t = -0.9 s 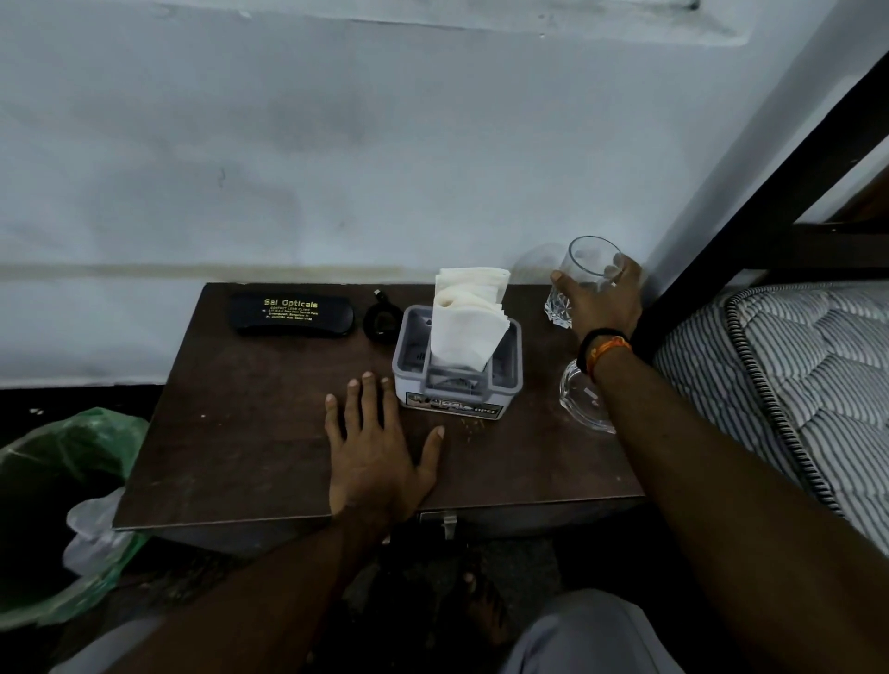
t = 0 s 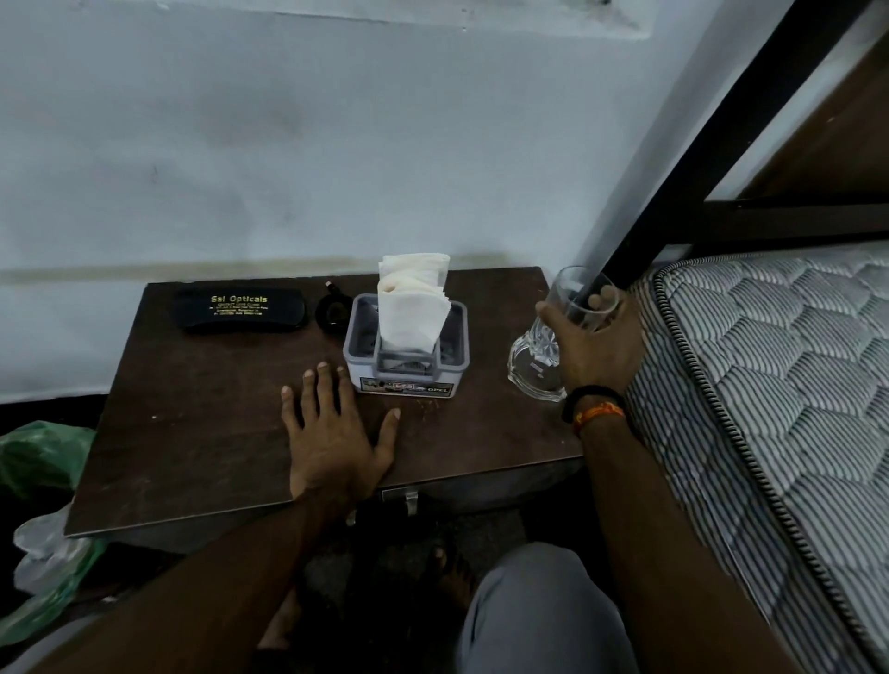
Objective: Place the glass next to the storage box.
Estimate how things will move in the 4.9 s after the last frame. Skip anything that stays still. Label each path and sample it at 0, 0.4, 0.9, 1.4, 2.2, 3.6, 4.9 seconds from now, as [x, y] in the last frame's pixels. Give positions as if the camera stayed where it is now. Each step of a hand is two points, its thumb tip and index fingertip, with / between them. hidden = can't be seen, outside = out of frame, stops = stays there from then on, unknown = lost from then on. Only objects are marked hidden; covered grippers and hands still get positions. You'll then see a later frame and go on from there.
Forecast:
clear drinking glass: [569, 313] [558, 326] [555, 336] [554, 335] [525, 271] [517, 262] [517, 262]
clear glass coaster: [539, 370] [539, 370] [539, 370] [540, 363] [516, 298] [509, 297] [509, 297]
grey storage box with tissues: [407, 346] [407, 346] [407, 346] [407, 346] [407, 346] [407, 346] [425, 296]
left hand: [395, 409]/[339, 373] [394, 409]/[340, 375] [393, 410]/[337, 374] [394, 410]/[338, 376] [394, 410]/[340, 375] [393, 412]/[332, 375] [418, 364]/[379, 310]
right hand: [542, 301]/[596, 291] [533, 318]/[588, 304] [527, 336]/[585, 314] [506, 377]/[564, 345] [487, 316]/[537, 290] [489, 388]/[484, 364] [441, 346]/[459, 315]

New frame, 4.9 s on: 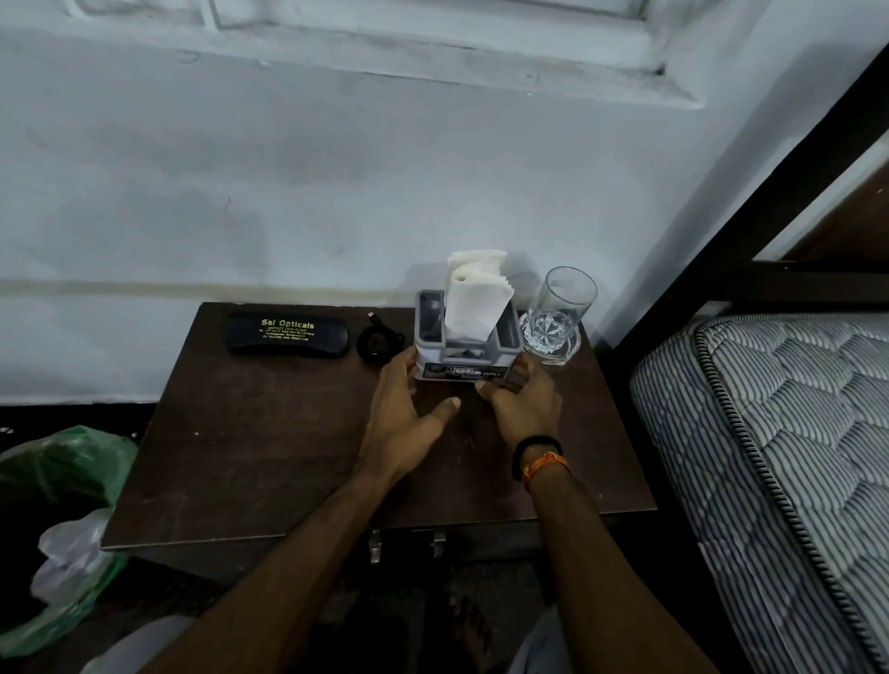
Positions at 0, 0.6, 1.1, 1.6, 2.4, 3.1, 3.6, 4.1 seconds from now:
black spectacle case: [286, 333] [286, 333] [286, 333] [286, 333] [286, 334] [255, 329] [253, 329] [244, 336]
round black retractable cable: [378, 342] [378, 342] [378, 342] [373, 344] [368, 340] [358, 339] [357, 340] [353, 344]
left hand: [458, 402]/[424, 345] [426, 389]/[409, 352] [325, 356]/[331, 313] [325, 362]/[342, 317] [308, 350]/[316, 305] [266, 350]/[278, 302] [263, 354]/[277, 301] [303, 372]/[293, 311]
right hand: [480, 386]/[500, 356] [479, 381]/[493, 378] [381, 389]/[375, 387] [361, 388]/[371, 339] [358, 369]/[371, 340] [367, 360]/[366, 333] [369, 355]/[363, 336] [375, 378]/[376, 361]

